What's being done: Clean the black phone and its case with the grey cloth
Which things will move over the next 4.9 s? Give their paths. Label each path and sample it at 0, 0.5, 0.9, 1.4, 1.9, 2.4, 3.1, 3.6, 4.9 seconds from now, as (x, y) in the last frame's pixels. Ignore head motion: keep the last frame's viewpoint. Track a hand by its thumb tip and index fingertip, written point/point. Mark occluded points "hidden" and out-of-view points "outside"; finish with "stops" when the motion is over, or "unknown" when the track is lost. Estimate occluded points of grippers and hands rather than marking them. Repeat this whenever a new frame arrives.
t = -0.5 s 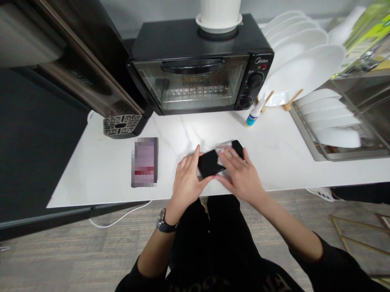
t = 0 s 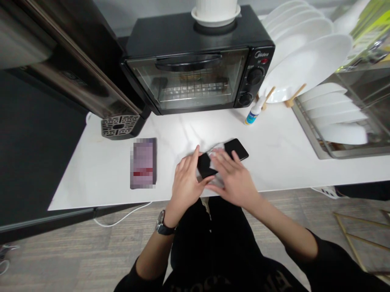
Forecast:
grey cloth: (216, 157) (217, 156) (236, 155) (235, 155) (234, 154) (229, 152) (206, 162) (207, 158) (219, 163)
right hand: (205, 188)/(209, 157) (205, 183)/(211, 154) (227, 176)/(231, 151) (228, 173)/(232, 150) (227, 172)/(232, 150) (225, 168)/(228, 149) (197, 190)/(200, 163) (200, 185)/(203, 159) (219, 182)/(220, 162)

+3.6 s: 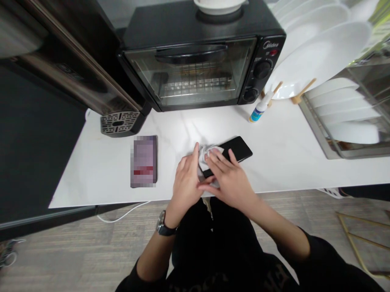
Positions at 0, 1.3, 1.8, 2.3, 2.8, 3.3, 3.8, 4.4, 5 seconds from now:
black phone: (226, 156) (226, 159) (223, 159) (225, 146) (223, 135) stops
grey cloth: (209, 157) (221, 161) (235, 144) (254, 162) (240, 173) (225, 177) (224, 178) (229, 156) (225, 177)
left hand: (213, 173)/(198, 142) (213, 174)/(203, 150) (215, 176)/(210, 159) (226, 171)/(227, 153) (231, 171)/(231, 164) (213, 176)/(213, 183) (218, 181)/(210, 186) (214, 167)/(213, 166) (211, 183)/(206, 187)
right hand: (202, 184)/(206, 157) (222, 181)/(223, 161) (237, 162)/(238, 150) (265, 155)/(265, 166) (253, 168)/(250, 160) (236, 178)/(226, 160) (241, 174)/(238, 171) (263, 164)/(256, 157) (244, 181)/(240, 167)

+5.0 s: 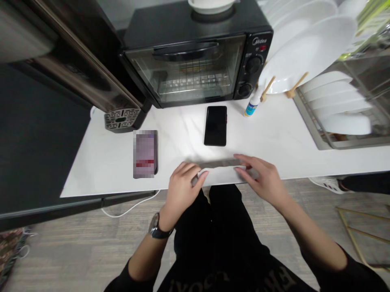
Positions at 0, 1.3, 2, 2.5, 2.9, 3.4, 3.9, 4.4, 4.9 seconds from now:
grey cloth: (221, 169) (223, 171) (218, 165) stops
small white spray bottle with blue label: (253, 102) (253, 102) (253, 102) (253, 102) (244, 114) (239, 124) stops
left hand: (207, 173)/(203, 177) (206, 200)/(219, 181) (208, 186)/(218, 159) (213, 175)/(216, 149) (233, 195)/(240, 168) (132, 162)/(124, 150) (141, 162)/(121, 146) (141, 162)/(125, 145) (141, 162)/(127, 145)
right hand: (237, 171)/(234, 158) (239, 173)/(239, 171) (231, 165)/(222, 150) (247, 133)/(244, 131) (233, 122)/(237, 118) (270, 98)/(255, 107) (271, 78)/(254, 98) (271, 79)/(274, 94) (273, 77)/(276, 91)

